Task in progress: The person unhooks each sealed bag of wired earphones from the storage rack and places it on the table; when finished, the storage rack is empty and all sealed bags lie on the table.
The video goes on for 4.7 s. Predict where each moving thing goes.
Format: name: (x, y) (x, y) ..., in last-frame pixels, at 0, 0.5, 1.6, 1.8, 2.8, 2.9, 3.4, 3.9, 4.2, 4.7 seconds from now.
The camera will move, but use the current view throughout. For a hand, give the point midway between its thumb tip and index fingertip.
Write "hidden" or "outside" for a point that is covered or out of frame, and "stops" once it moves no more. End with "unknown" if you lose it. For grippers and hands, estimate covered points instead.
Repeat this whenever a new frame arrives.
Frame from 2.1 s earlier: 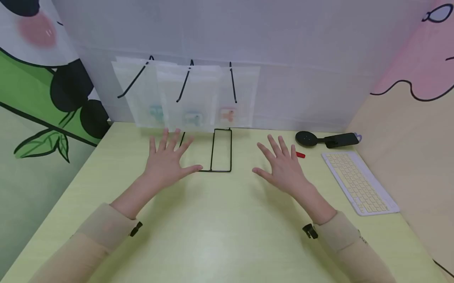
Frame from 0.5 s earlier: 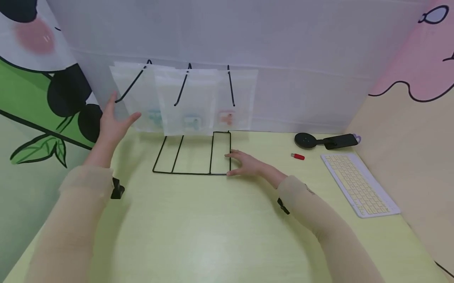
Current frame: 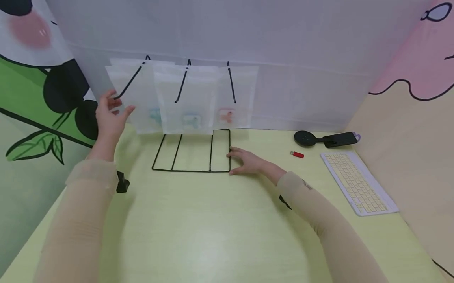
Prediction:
sealed bag of blue earphones: (140, 99) (139, 103) (134, 108) (130, 108) (118, 124) (115, 127) (102, 141) (94, 160) (92, 169) (96, 163)
left hand: (120, 98) (118, 100) (104, 102) (99, 100) (83, 111) (80, 114) (65, 126) (59, 141) (61, 149) (68, 150)

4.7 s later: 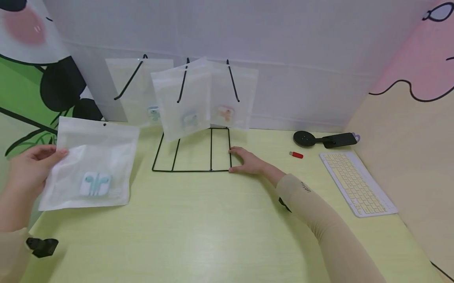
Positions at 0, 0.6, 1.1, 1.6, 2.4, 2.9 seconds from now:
sealed bag of blue earphones: (92, 164) (101, 165) (109, 167) (113, 162) stops
left hand: (63, 150) (78, 148) (88, 156) (94, 156) (109, 116) (122, 87)

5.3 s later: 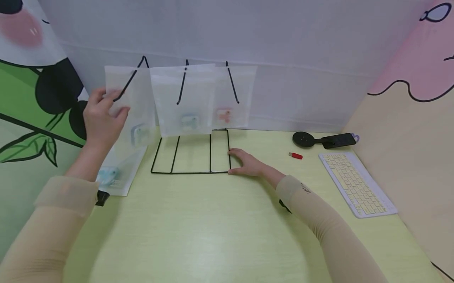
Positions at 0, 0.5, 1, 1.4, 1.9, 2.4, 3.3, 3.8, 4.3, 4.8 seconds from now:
sealed bag of blue earphones: (131, 110) (127, 119) (122, 128) (118, 135) (114, 145) (92, 159) (69, 214) (63, 235) (70, 246) (71, 250)
left hand: (120, 99) (114, 105) (109, 114) (104, 118) (93, 129) (70, 139) (54, 178) (50, 199) (54, 223) (55, 236)

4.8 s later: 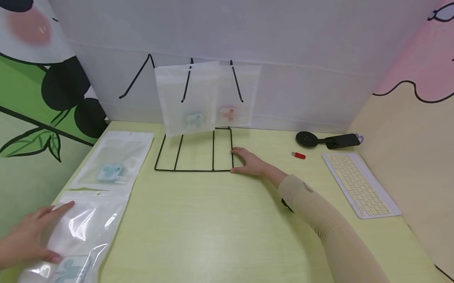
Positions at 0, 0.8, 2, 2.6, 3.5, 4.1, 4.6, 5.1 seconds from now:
sealed bag of blue earphones: (79, 242) (65, 230) stops
sealed bag of pale blue earphones: (189, 99) (189, 99) (189, 99) (189, 99) (187, 104) (184, 107) (183, 108) (181, 111)
left hand: (63, 229) (62, 208) (155, 113) (166, 106) (174, 113) (172, 113) (166, 111) (165, 113)

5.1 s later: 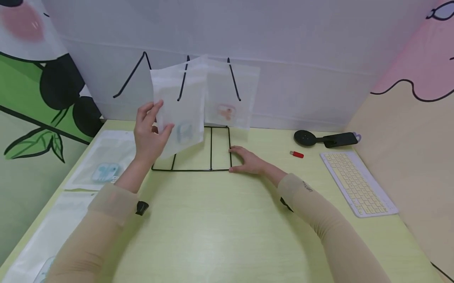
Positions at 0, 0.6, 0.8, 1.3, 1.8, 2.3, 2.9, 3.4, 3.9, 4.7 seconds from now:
sealed bag of pale blue earphones: (179, 111) (177, 117) (175, 120) (172, 126) (166, 136) (156, 147) (142, 168) (141, 194) (145, 212) (147, 215)
left hand: (163, 113) (159, 119) (158, 122) (154, 129) (147, 138) (134, 147) (117, 169) (121, 185) (128, 196) (127, 208)

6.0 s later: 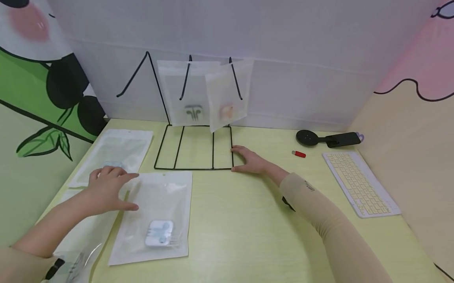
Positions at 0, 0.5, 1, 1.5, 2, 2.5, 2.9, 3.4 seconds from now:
sealed bag of black earphones: (186, 93) (186, 93) (186, 93) (186, 93) (183, 96) (183, 98) (181, 100) (178, 103)
left hand: (134, 191) (152, 139) (166, 108) (171, 103) (172, 106) (171, 107) (171, 107) (165, 109)

